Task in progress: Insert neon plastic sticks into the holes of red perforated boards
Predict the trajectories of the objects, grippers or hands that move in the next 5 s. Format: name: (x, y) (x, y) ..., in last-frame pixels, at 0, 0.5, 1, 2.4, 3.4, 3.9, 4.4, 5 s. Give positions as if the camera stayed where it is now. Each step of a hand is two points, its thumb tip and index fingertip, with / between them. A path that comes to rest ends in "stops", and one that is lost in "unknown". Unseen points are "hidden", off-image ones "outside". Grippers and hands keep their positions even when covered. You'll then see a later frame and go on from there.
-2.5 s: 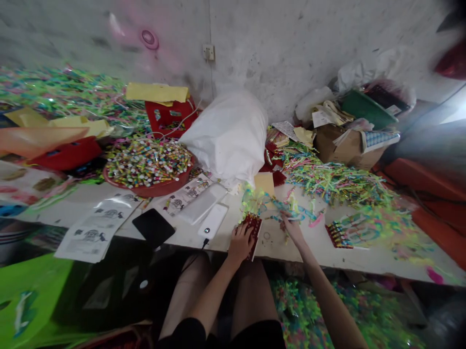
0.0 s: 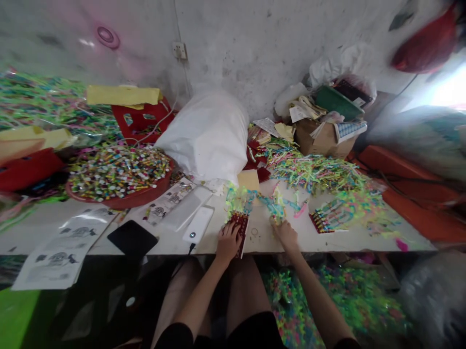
neon yellow-green plastic stick: (277, 210) (275, 216) (263, 226) hidden hidden hidden hidden hidden
neon yellow-green plastic stick: hidden hidden hidden hidden hidden (280, 203) (280, 215) (258, 227)
left hand: (238, 234)/(240, 225) (239, 234)/(241, 226) (238, 236)/(240, 228) (237, 236)/(240, 228) (236, 236)/(239, 227) (237, 236)/(239, 227) (243, 232)/(242, 223) (239, 261)/(241, 245)
right hand: (274, 223)/(281, 223) (272, 231)/(272, 231) (256, 228)/(252, 234) unknown

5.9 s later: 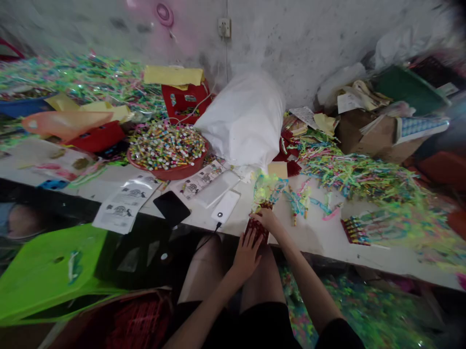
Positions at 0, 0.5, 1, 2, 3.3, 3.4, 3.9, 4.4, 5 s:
neon green plastic stick: hidden hidden (300, 205) (267, 213) (257, 203) (254, 203) (254, 203) hidden hidden
blue plastic stick: hidden hidden hidden hidden hidden hidden (295, 206) (287, 222) (266, 223)
left hand: (261, 255)/(262, 235) (259, 254)/(262, 235) (260, 254)/(262, 234) (261, 257)/(262, 235) (259, 254)/(262, 235) (259, 255)/(262, 235) (261, 256)/(263, 235) (260, 235)/(260, 222) (254, 229)/(255, 227)
right hand: (251, 214)/(254, 218) (259, 214)/(262, 214) (293, 211)/(292, 214) (257, 218)/(256, 221) (252, 217)/(254, 223) (264, 213)/(265, 216) (297, 210)/(296, 210) (293, 215)/(293, 210) (270, 218)/(272, 201)

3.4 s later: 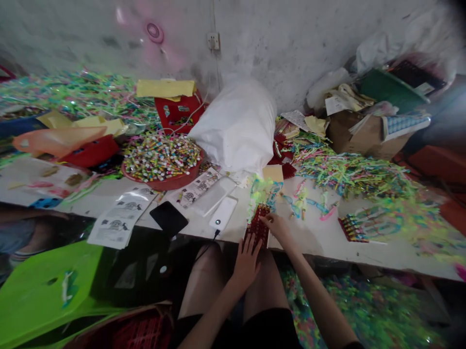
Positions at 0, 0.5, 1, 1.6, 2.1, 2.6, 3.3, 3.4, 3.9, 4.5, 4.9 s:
blue plastic stick: hidden (291, 208) (284, 226) (263, 228) (264, 229) (258, 221) (252, 215) stops
blue plastic stick: hidden hidden (291, 202) (291, 202) (291, 202) (291, 202) (291, 202) (293, 202) (283, 211) (298, 228) (262, 232)
left hand: (260, 260)/(262, 239) (262, 262)/(262, 240) (259, 240)/(259, 227) (253, 235)/(253, 233) (251, 230)/(251, 230) (248, 230)/(248, 230) (250, 229)/(247, 230) (249, 229)/(247, 231) (246, 242)/(240, 234) (237, 246)/(236, 241) (250, 243)/(246, 231)
right hand: (262, 217)/(263, 221) (294, 212)/(294, 212) (290, 218)/(289, 213) (267, 222)/(268, 205) (254, 231)/(252, 229) (249, 227)/(251, 227) (297, 214)/(297, 211) (299, 212)/(297, 212) (283, 222)/(289, 217) (302, 220)/(304, 220) (271, 228)/(270, 228)

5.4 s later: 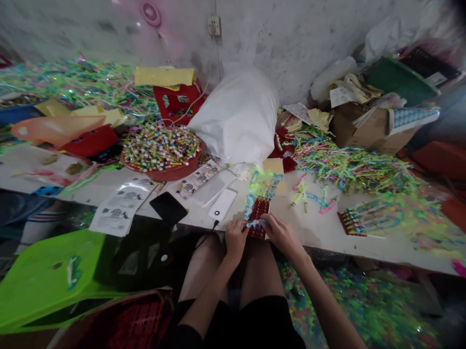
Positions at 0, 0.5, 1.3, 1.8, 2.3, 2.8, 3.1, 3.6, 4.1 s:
blue plastic stick: (256, 224) (253, 221) (248, 210) (248, 210) (249, 210) (249, 210) (249, 210) hidden hidden
neon yellow-green plastic stick: (299, 197) (299, 197) (301, 194) (301, 220) (291, 227) (280, 217) (260, 220) (252, 219) (249, 215)
left hand: (247, 225)/(246, 225) (247, 225)/(244, 227) (246, 223)/(242, 226) (247, 223)/(243, 226) (248, 223)/(244, 226) (247, 230)/(239, 220) (244, 236)/(241, 228) (242, 234)/(243, 230) (241, 232)/(242, 233)
right hand: (262, 224)/(258, 221) (258, 225)/(256, 211) (293, 200)/(294, 201) (282, 225)/(281, 227) (266, 226)/(262, 225) (261, 224)/(258, 225) (246, 228)/(250, 229) stops

